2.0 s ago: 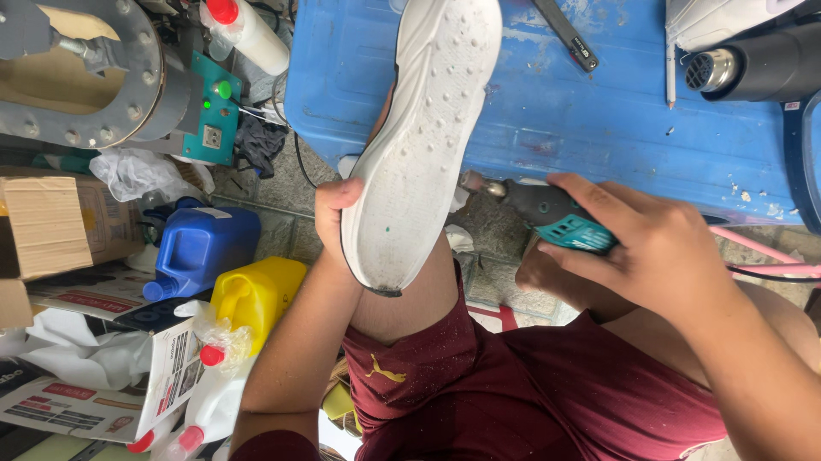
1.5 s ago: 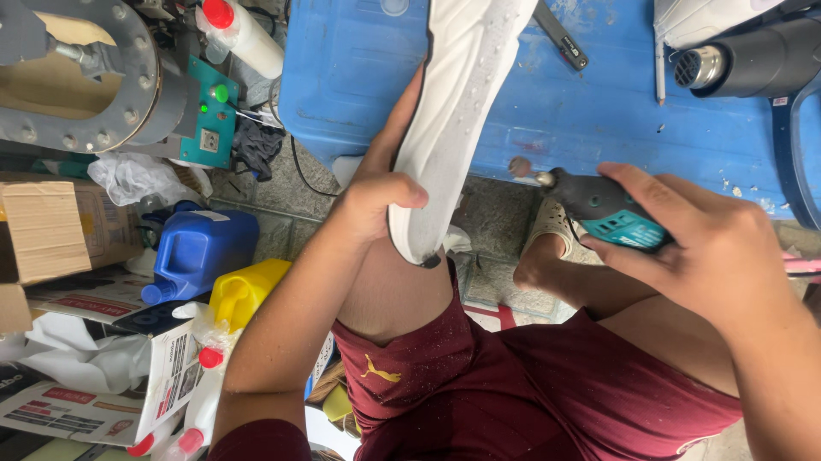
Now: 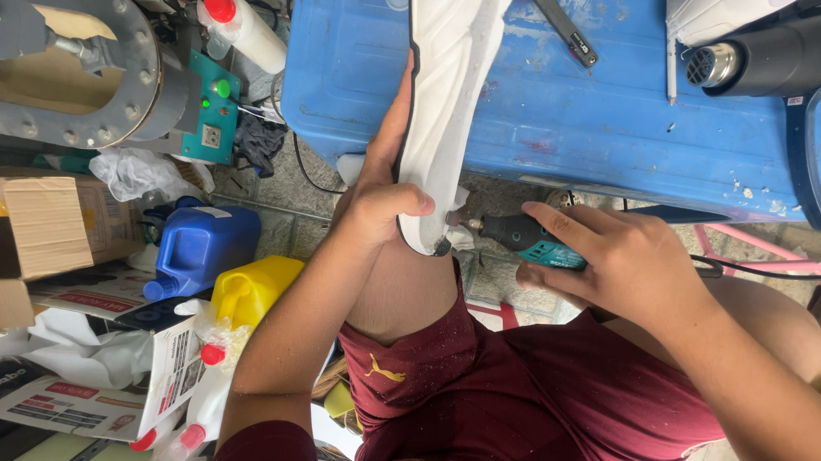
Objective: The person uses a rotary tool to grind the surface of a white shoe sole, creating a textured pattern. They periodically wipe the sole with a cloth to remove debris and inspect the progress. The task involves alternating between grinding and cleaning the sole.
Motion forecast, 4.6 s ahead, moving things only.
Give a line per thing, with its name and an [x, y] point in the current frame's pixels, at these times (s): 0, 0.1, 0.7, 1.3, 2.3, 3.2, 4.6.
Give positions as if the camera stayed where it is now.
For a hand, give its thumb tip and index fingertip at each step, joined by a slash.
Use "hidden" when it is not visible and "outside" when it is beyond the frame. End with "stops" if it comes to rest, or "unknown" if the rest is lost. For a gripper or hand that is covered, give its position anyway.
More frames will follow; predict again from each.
white shoe sole: [446, 102] [440, 102] [450, 103] [441, 102] [494, 99] [494, 96] [399, 110]
teal and black rotary tool: [564, 248] [562, 254] [571, 235] [572, 244] [675, 194] [643, 193] [603, 169]
left hand: [412, 210]/[418, 65] [412, 209]/[412, 65] [416, 216]/[416, 70] [412, 210]/[409, 60] [441, 112]/[454, 50] [536, 255]/[500, 193] [315, 165]/[283, 43]
right hand: [523, 279]/[531, 204] [527, 279]/[529, 212] [541, 255]/[539, 186] [533, 274]/[543, 201] [692, 214]/[667, 152] [621, 221]/[651, 155] [571, 202]/[591, 123]

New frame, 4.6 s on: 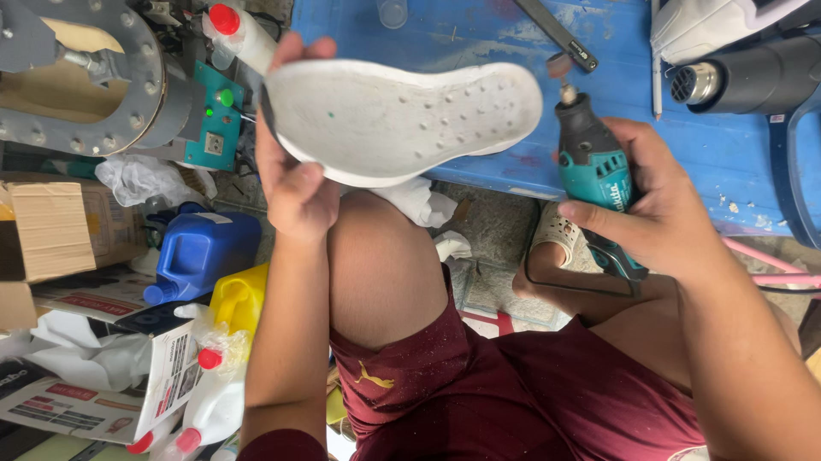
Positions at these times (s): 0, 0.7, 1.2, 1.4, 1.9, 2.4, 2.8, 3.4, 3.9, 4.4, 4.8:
white shoe sole: [400, 119] [475, 150] [474, 150] [473, 149] [475, 150] [474, 150] [474, 150] [474, 146] [471, 125] stops
teal and black rotary tool: [597, 179] [582, 195] [577, 192] [571, 193] [560, 202] [569, 192] [569, 190] [580, 205] [633, 167] [638, 141] [659, 118]
left hand: [318, 170]/[291, 54] [439, 253]/[404, 146] [439, 252]/[407, 148] [440, 251]/[406, 147] [441, 249]/[407, 147] [440, 249]/[408, 147] [441, 248]/[409, 148] [447, 240]/[406, 139] [590, 299]/[566, 246] [616, 455]/[629, 438] [575, 361]/[579, 345]
right hand: [566, 211]/[586, 135] [550, 222]/[575, 149] [542, 218]/[563, 136] [537, 224]/[554, 139] [533, 231]/[545, 145] [538, 225]/[551, 139] [538, 225]/[553, 138] [548, 233]/[559, 145] [647, 151]/[643, 117] [600, 168]/[684, 104] [622, 153]/[695, 85]

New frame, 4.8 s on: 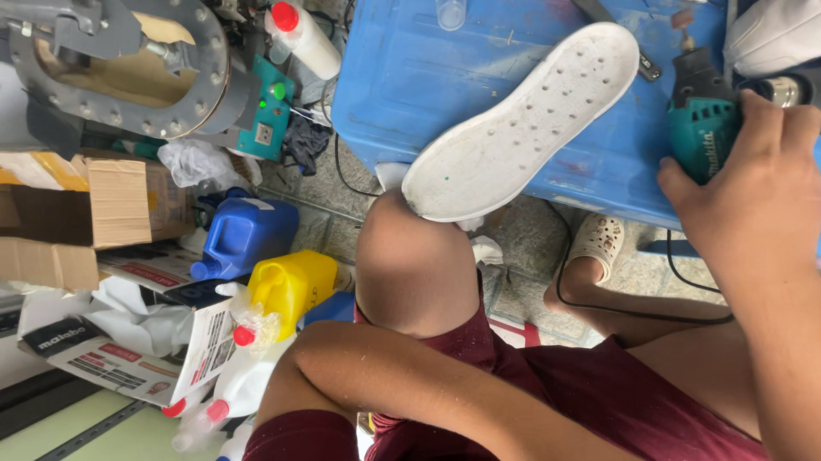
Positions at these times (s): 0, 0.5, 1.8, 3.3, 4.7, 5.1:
teal and black rotary tool: [706, 138] [692, 137] hidden [732, 143] stops
white cloth: [391, 175] [391, 175] [430, 209] [381, 232] [418, 273] [416, 240]
left hand: [600, 374]/[606, 359] [580, 352]/[584, 342] [393, 231]/[385, 215] [339, 189]/[333, 165] [421, 266]/[427, 236] [389, 203]/[389, 190]
right hand: [664, 171]/[748, 107] [665, 178]/[733, 121] [443, 218]/[448, 176] [448, 263]/[453, 261] [433, 271]/[431, 258] [497, 18]/outside

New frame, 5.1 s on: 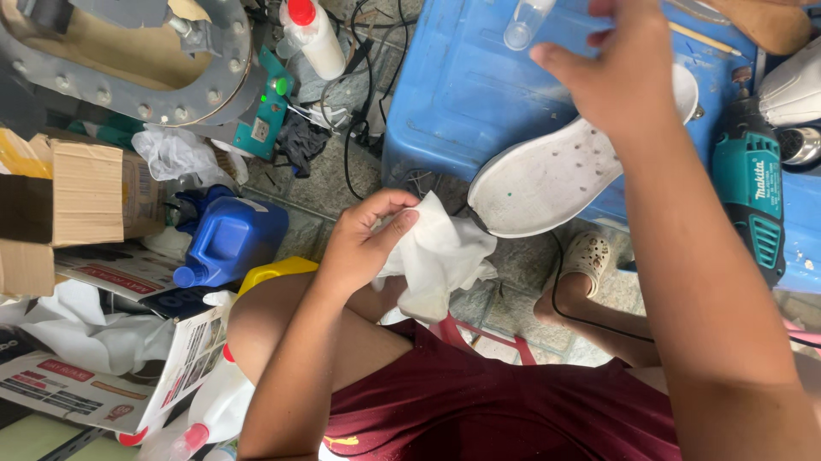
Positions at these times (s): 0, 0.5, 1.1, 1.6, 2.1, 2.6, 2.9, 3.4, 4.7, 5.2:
white shoe sole: [577, 160] [577, 160] [577, 160] [577, 160] [577, 160] [577, 160] [577, 160] [577, 160] [575, 185] [586, 180]
white cloth: [436, 256] [424, 274] [429, 269] [428, 268] [422, 265] [423, 275] [449, 305] [541, 352] [623, 268] [608, 271]
small clear squeeze bottle: [526, 23] [508, 115] [492, 176] [493, 172] [487, 160] [566, 30] [556, 27] stops
left hand: [415, 217]/[414, 204] [405, 203]/[401, 202] [416, 210]/[410, 206] [412, 209]/[407, 205] [407, 207]/[402, 203] [421, 226]/[414, 219] [450, 268]/[445, 259] [551, 306]/[544, 296] [535, 272]/[507, 199] [529, 271]/[515, 206]
right hand: [542, 52]/outside [509, 148]/[507, 97] [524, 178]/[475, 154] [518, 174]/[478, 150] [507, 171]/[489, 141] [560, 58]/[574, 33] [570, 194]/[581, 156] [552, 331]/[557, 294] [617, 177]/[617, 150] [604, 185]/[615, 165]

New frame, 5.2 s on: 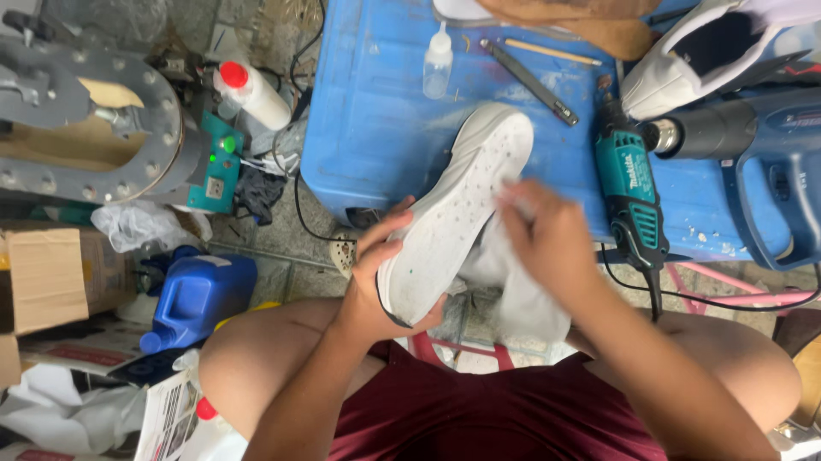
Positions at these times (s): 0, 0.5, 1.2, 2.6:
white shoe sole: [455, 213] [453, 208] [448, 200] [447, 188]
white cloth: [516, 282] [495, 287] [463, 373] [449, 327]
left hand: [444, 295]/[399, 246] [442, 289]/[391, 241] [441, 290]/[388, 235] [425, 282]/[382, 211]
right hand: [499, 203]/[505, 184] [480, 224]/[485, 204] [433, 307]/[418, 291] [403, 247]/[393, 233]

